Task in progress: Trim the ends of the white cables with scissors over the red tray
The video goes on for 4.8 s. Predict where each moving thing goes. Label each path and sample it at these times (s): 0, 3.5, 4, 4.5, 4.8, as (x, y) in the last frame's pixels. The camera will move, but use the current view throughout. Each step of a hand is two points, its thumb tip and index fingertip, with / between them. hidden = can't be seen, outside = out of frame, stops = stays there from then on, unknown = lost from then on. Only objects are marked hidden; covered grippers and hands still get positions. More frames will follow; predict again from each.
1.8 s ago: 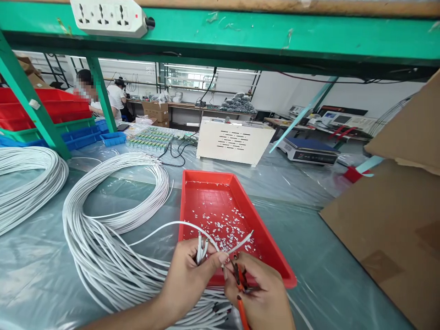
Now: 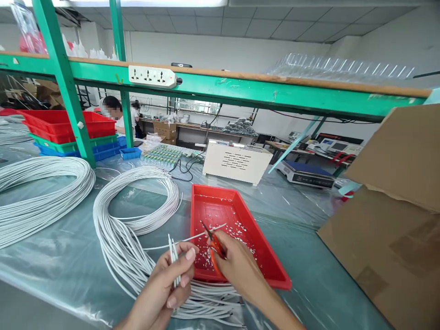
orange-handled scissors: (214, 246) hidden hidden hidden (246, 238)
bunch of white cables: (174, 259) (210, 228) (210, 226) (209, 229) (217, 228)
left hand: (193, 248)/(196, 253) (214, 232)/(216, 235) (215, 227)/(214, 236) (224, 230)/(220, 229) (229, 223)/(228, 233)

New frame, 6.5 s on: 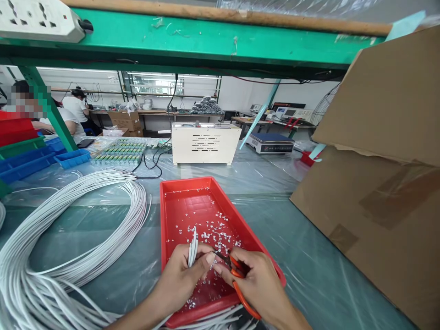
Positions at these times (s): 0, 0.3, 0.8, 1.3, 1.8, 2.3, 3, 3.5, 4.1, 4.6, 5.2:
orange-handled scissors: (236, 269) (234, 268) (233, 271) (234, 269) (231, 274) (241, 266) (247, 279) (232, 288) (246, 279) (243, 268) (242, 267)
bunch of white cables: (193, 251) (191, 250) (193, 257) (192, 250) (205, 274) (196, 257) (200, 259) (203, 259) (204, 260) (200, 259) (208, 265)
left hand: (217, 254)/(217, 272) (219, 257)/(217, 270) (212, 261)/(218, 273) (219, 259)/(215, 270) (203, 269)/(214, 267) (214, 256)/(221, 266) (215, 261)/(224, 268) (215, 271)/(224, 284) (219, 276)/(224, 287) (218, 265)/(220, 272) (218, 269)/(217, 285)
right hand: (218, 268)/(244, 275) (217, 268)/(244, 277) (217, 270)/(244, 280) (217, 267)/(244, 278) (217, 273)/(242, 283) (221, 259)/(228, 269) (230, 264)/(222, 255) (238, 275)/(231, 287) (235, 277)/(235, 283) (218, 272)/(216, 268) (217, 269)/(224, 275)

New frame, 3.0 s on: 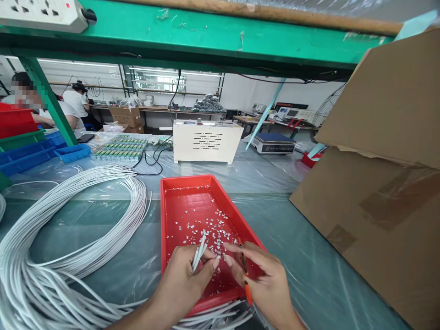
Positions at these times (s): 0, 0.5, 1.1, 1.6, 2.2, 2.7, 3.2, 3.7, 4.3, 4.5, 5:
orange-handled scissors: (245, 275) (231, 284) (244, 276) (242, 264) stops
bunch of white cables: (199, 255) (202, 255) (203, 256) (200, 254) (207, 261) (204, 256) (208, 260) (207, 260) (204, 256) stops
left hand: (215, 257)/(223, 264) (214, 267)/(223, 280) (217, 272)/(223, 283) (217, 261)/(219, 267) (217, 264)/(216, 280) (220, 266)/(217, 266) (216, 267)/(211, 278) (220, 266)/(222, 272) (223, 265)/(221, 270) (222, 266)/(221, 267) (225, 263)/(229, 290)
right hand: (229, 260)/(222, 252) (236, 271)/(229, 283) (233, 273)/(233, 279) (217, 267)/(215, 264) (217, 265)/(223, 271) (217, 263)/(219, 265) (218, 267)/(225, 269) (218, 266)/(228, 270) (218, 262)/(220, 264) (218, 263)/(222, 266) (219, 267)/(228, 270)

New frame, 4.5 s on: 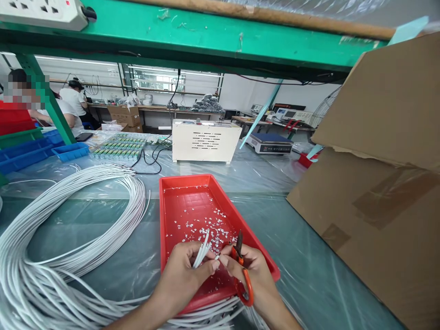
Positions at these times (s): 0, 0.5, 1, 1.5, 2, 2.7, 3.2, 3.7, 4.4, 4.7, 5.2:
orange-handled scissors: (240, 259) (239, 261) (240, 262) (241, 265) (242, 258) (249, 264) (234, 287) (237, 258) (227, 258) (227, 262) (227, 266)
bunch of white cables: (202, 254) (201, 254) (201, 259) (202, 259) (202, 262) (189, 261) (185, 267) (137, 304) (177, 238) (172, 234) (173, 234)
left hand: (220, 264)/(219, 264) (223, 260)/(226, 286) (226, 271)/(228, 295) (228, 278)/(224, 274) (227, 268)/(232, 297) (217, 267)/(218, 279) (211, 261)/(226, 295) (186, 294)/(196, 316) (203, 247)/(205, 251) (196, 246)/(204, 249) (198, 242)/(205, 248)
right hand: (216, 260)/(220, 263) (217, 265)/(226, 267) (220, 271)/(226, 270) (220, 268)/(227, 270) (219, 255)/(227, 264) (223, 257)/(225, 255) (216, 274)/(212, 274) (215, 248)/(215, 254) (206, 254)/(205, 252) (220, 277)/(211, 275) (214, 269)/(224, 290)

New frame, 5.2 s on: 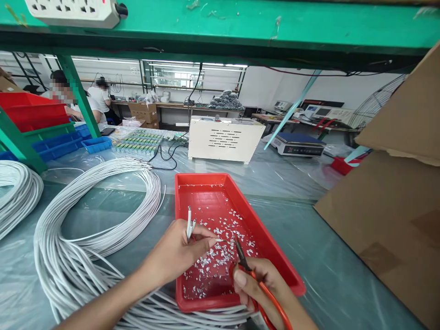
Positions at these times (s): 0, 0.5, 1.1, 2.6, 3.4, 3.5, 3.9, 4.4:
orange-handled scissors: (247, 270) (244, 269) (242, 269) (242, 272) (259, 264) (260, 264) (260, 262) (264, 259)
bunch of white cables: (190, 229) (200, 232) (204, 240) (206, 246) (217, 277) (220, 280) (221, 277) (212, 249)
left hand: (217, 241)/(222, 247) (227, 240)/(228, 252) (232, 249)/(233, 253) (223, 251)/(227, 261) (222, 265)/(234, 261) (223, 267)/(234, 262) (216, 267)/(236, 263) (229, 252)/(239, 257)

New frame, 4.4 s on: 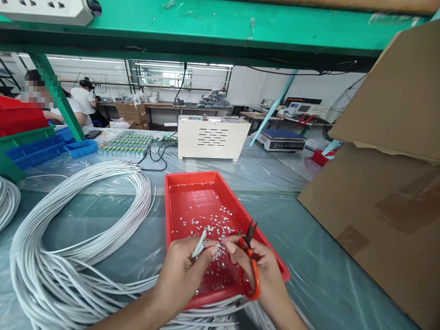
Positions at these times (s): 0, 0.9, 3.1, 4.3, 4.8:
orange-handled scissors: (249, 253) (251, 260) hidden hidden (228, 273)
bunch of white cables: (199, 247) (193, 263) (166, 252) (172, 255) (175, 243)
left hand: (215, 249)/(225, 253) (218, 259)/(227, 270) (190, 259)/(189, 271) (193, 255)/(191, 279) (196, 245)/(192, 273)
right hand: (224, 251)/(226, 251) (225, 257)/(232, 264) unknown

